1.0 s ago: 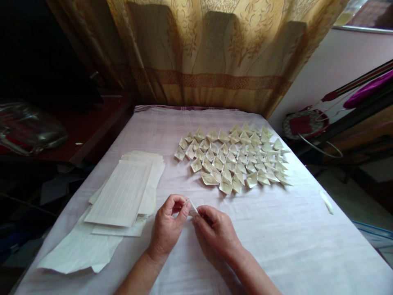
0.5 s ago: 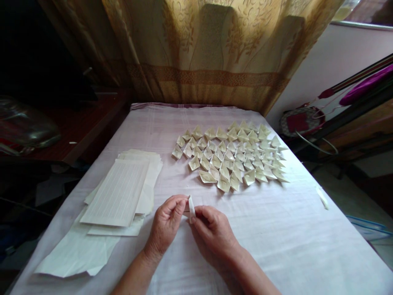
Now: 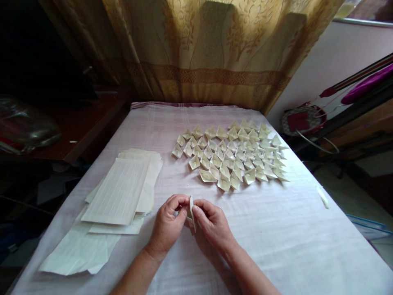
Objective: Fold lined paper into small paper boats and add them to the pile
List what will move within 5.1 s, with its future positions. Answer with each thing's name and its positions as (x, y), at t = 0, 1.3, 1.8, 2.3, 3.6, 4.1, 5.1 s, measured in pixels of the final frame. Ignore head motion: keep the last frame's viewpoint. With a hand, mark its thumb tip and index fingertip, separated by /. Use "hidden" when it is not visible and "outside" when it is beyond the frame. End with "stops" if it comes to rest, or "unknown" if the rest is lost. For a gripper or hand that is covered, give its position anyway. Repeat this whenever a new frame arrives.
folded lined paper piece: (192, 211) (199, 214) (197, 219) (197, 219) (194, 215) (196, 216) (198, 213)
left hand: (186, 206)/(190, 205) (194, 229)/(195, 216) (186, 229)/(190, 220) (184, 230)/(192, 225) (182, 218)/(185, 215) (181, 216)/(192, 212) (192, 235)/(206, 223)
right hand: (193, 206)/(190, 214) (213, 210)/(211, 215) (211, 227)/(205, 223) (210, 226)/(204, 224) (207, 219)/(207, 218) (206, 220)/(203, 217) (211, 221)/(207, 221)

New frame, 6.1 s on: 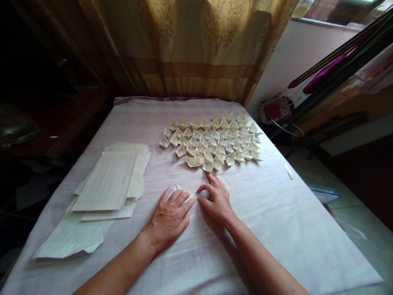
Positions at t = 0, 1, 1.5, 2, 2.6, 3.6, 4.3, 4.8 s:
folded lined paper piece: (185, 194) (185, 196) (185, 200) (186, 201) (187, 201) (176, 179) (178, 178) (179, 178)
left hand: (187, 212)/(197, 201) (172, 196)/(182, 187) (171, 203)/(177, 198) (175, 203)/(176, 204) (174, 202)/(175, 202) (164, 180)/(167, 179) (168, 181)/(169, 179) (170, 182)/(171, 177)
right hand: (201, 197)/(198, 192) (195, 203)/(193, 202) (188, 208)/(193, 198) (189, 207)/(192, 197) (198, 193)/(194, 191) (188, 178)/(183, 180) (189, 181)/(185, 179) (187, 182)/(186, 179)

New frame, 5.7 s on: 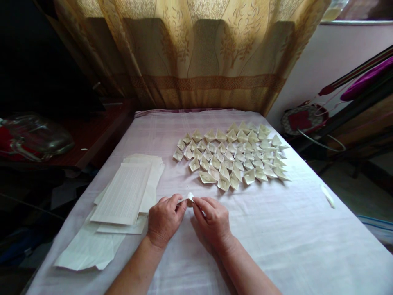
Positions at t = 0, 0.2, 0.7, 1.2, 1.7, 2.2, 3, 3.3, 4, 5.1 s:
folded lined paper piece: (189, 199) (188, 199) (186, 198) (186, 196) (185, 196) (190, 207) (192, 207) (191, 207) (191, 200) (188, 204)
left hand: (183, 200)/(180, 199) (180, 200)/(179, 205) (179, 200)/(181, 206) (180, 196)/(182, 212) (189, 203)/(187, 203) (190, 214)/(188, 221) (190, 210)/(193, 214) (191, 210)/(195, 211) (192, 206)/(190, 204) (182, 205)/(184, 196)
right hand: (198, 202)/(191, 201) (195, 204)/(189, 202) (192, 206)/(187, 199) (194, 205)/(186, 201) (200, 203)/(190, 198) (192, 208)/(190, 203) (199, 199)/(194, 198) (199, 200)/(199, 207) (195, 205)/(196, 192) (196, 208)/(192, 202)

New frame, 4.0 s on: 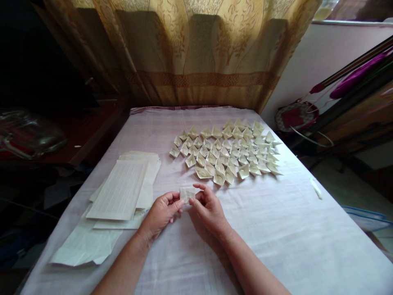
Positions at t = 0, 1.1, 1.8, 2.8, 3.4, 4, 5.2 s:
folded lined paper piece: (187, 195) (184, 199) (185, 199) (185, 201) (188, 207) stops
left hand: (188, 201)/(187, 199) (178, 200)/(180, 192) (179, 201)/(183, 191) (178, 203)/(182, 190) (178, 218)/(182, 203) (184, 217)/(189, 212) (183, 206)/(181, 209)
right hand: (191, 200)/(192, 187) (192, 203)/(188, 197) (190, 207)/(183, 202) (187, 225)/(183, 207) (191, 233)/(187, 215) (198, 229)/(191, 217) (196, 207)/(197, 212)

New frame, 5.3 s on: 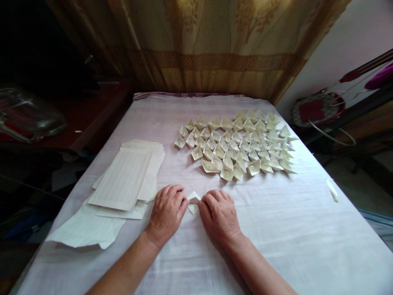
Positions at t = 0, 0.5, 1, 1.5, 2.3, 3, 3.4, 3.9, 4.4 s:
folded lined paper piece: (193, 202) (193, 202) (193, 202) (194, 202) (191, 203) (195, 200) (195, 202) (195, 203) (202, 196)
left hand: (187, 199)/(185, 202) (186, 196)/(185, 198) (186, 196)/(185, 196) (184, 194)/(185, 196) (180, 197)/(183, 197) (188, 201)/(191, 196) (194, 200)/(188, 201) (192, 197)/(195, 197) (199, 194)/(196, 195)
right hand: (202, 200)/(202, 207) (203, 197)/(204, 205) (202, 196)/(203, 204) (203, 195)/(203, 200) (196, 196)/(198, 199) (205, 203)/(197, 197) (206, 205)/(199, 202) (207, 205)/(201, 202) (204, 206)/(206, 193)

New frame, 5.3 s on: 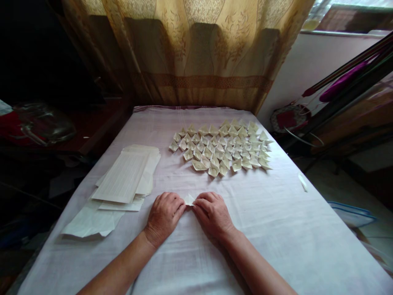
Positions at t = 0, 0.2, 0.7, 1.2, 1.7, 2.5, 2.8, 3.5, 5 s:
folded lined paper piece: (189, 200) (190, 200) (190, 200) (190, 200) (187, 201) (192, 200) (195, 199) (189, 186) (189, 183)
left hand: (185, 205)/(183, 207) (184, 201)/(183, 205) (184, 199)/(181, 202) (185, 200)/(182, 201) (182, 201)/(183, 200) (185, 200)/(187, 197) (186, 200)/(192, 196) (190, 188)/(184, 187) (190, 180)/(185, 186)
right hand: (194, 205)/(193, 206) (196, 200)/(196, 206) (197, 198)/(198, 205) (196, 200)/(191, 200) (190, 201)/(190, 200) (200, 201)/(197, 201) (204, 198)/(199, 198) (189, 189)/(188, 194) (194, 173)/(195, 186)

